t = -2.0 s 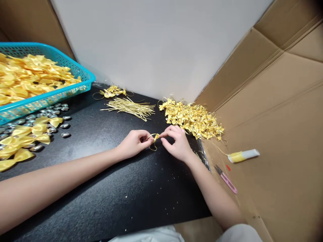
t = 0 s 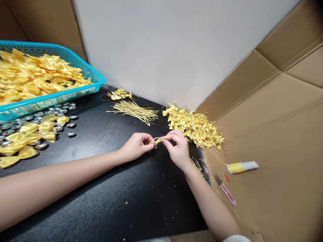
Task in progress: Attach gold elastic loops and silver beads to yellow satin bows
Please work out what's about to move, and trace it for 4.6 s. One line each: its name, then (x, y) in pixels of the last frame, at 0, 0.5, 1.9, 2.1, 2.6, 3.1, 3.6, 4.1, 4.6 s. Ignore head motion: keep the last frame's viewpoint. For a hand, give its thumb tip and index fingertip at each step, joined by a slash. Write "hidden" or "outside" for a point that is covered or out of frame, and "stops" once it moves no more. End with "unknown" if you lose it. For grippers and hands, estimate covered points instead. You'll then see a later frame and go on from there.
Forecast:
yellow satin bow with gold loop: (157, 141) (158, 140) (156, 144) (154, 145) (154, 151) (152, 148) (157, 148) (151, 136) (155, 145)
left hand: (155, 145)/(153, 149) (155, 144)/(152, 149) (152, 146)/(150, 149) (149, 147)/(146, 149) (152, 150)/(146, 153) (153, 147)/(145, 149) (161, 143)/(158, 144) (157, 129)/(157, 130) (161, 141)/(157, 146)
right hand: (162, 139)/(160, 142) (165, 133)/(165, 133) (170, 125)/(169, 127) (168, 126)/(168, 128) (168, 126)/(168, 127) (160, 130)/(161, 132) (162, 130)/(161, 131) (156, 135)/(154, 137) (157, 133)/(155, 133)

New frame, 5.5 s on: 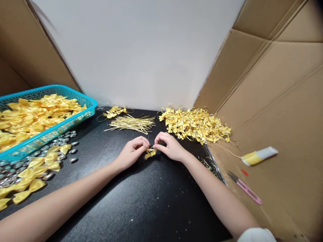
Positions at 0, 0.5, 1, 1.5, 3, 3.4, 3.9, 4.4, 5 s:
left hand: (150, 145)/(148, 153) (151, 146)/(151, 150) (148, 145)/(145, 151) (147, 146)/(143, 154) (148, 146)/(144, 154) (150, 147)/(146, 154) (155, 146)/(154, 147) (151, 145)/(151, 147) (153, 146)/(151, 149)
right hand: (153, 147)/(156, 148) (155, 141)/(156, 144) (155, 142)/(154, 140) (156, 142)/(154, 139) (152, 144)/(154, 144) (151, 146)/(152, 146) (154, 145)/(155, 145) (155, 145)/(156, 145) (159, 143)/(159, 144)

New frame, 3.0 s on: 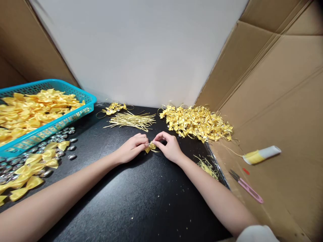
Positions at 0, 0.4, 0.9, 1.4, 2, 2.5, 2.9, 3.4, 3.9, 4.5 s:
left hand: (148, 144)/(144, 152) (150, 144)/(146, 152) (155, 143)/(155, 145) (152, 143)/(151, 145) (153, 144)/(151, 147) (157, 142)/(159, 137) (161, 141)/(159, 138) (161, 141)/(158, 138) (161, 141)/(156, 141) (157, 144)/(155, 147)
right hand: (153, 142)/(154, 142) (151, 144)/(152, 143) (155, 142)/(155, 143) (156, 142)/(156, 143) (159, 141)/(160, 142) (160, 141)/(160, 142) (159, 141)/(160, 141) (161, 140)/(162, 138) (161, 139)/(162, 141) (165, 136)/(167, 138)

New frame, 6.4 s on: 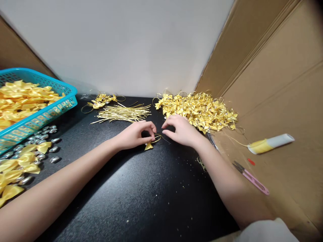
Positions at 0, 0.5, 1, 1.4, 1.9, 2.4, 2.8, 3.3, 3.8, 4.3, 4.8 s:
yellow satin bow with gold loop: (149, 144) (148, 145) (147, 146) (147, 146) (149, 144) (150, 144) (154, 152) (155, 155) stops
pink thread snips: (251, 178) (251, 178) (251, 178) (251, 178) (251, 178) (251, 178) (251, 178) (251, 178) (242, 165) (170, 156) (169, 155)
left hand: (155, 138)/(155, 135) (154, 139)/(152, 136) (150, 140)/(151, 138) (150, 140)/(150, 138) (151, 139)/(152, 138) (151, 139)/(151, 140) (155, 147)/(155, 150) (157, 152)/(159, 153) (156, 154)/(163, 151) stops
right hand: (163, 133)/(163, 133) (157, 137)/(158, 140) (160, 134)/(161, 137) (164, 133)/(165, 136) (164, 131)/(165, 133) (168, 131)/(170, 133) (166, 129)/(166, 131) (229, 165)/(232, 163) (235, 162)/(233, 161) (172, 154)/(172, 158) (172, 153)/(171, 158)

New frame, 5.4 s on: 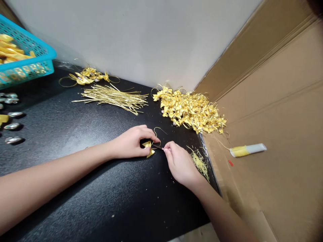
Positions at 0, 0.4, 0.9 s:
pink thread snips: (166, 150) (172, 151) (166, 151)
right hand: (166, 148)/(164, 152) (173, 150)/(170, 153) (167, 148)/(165, 152)

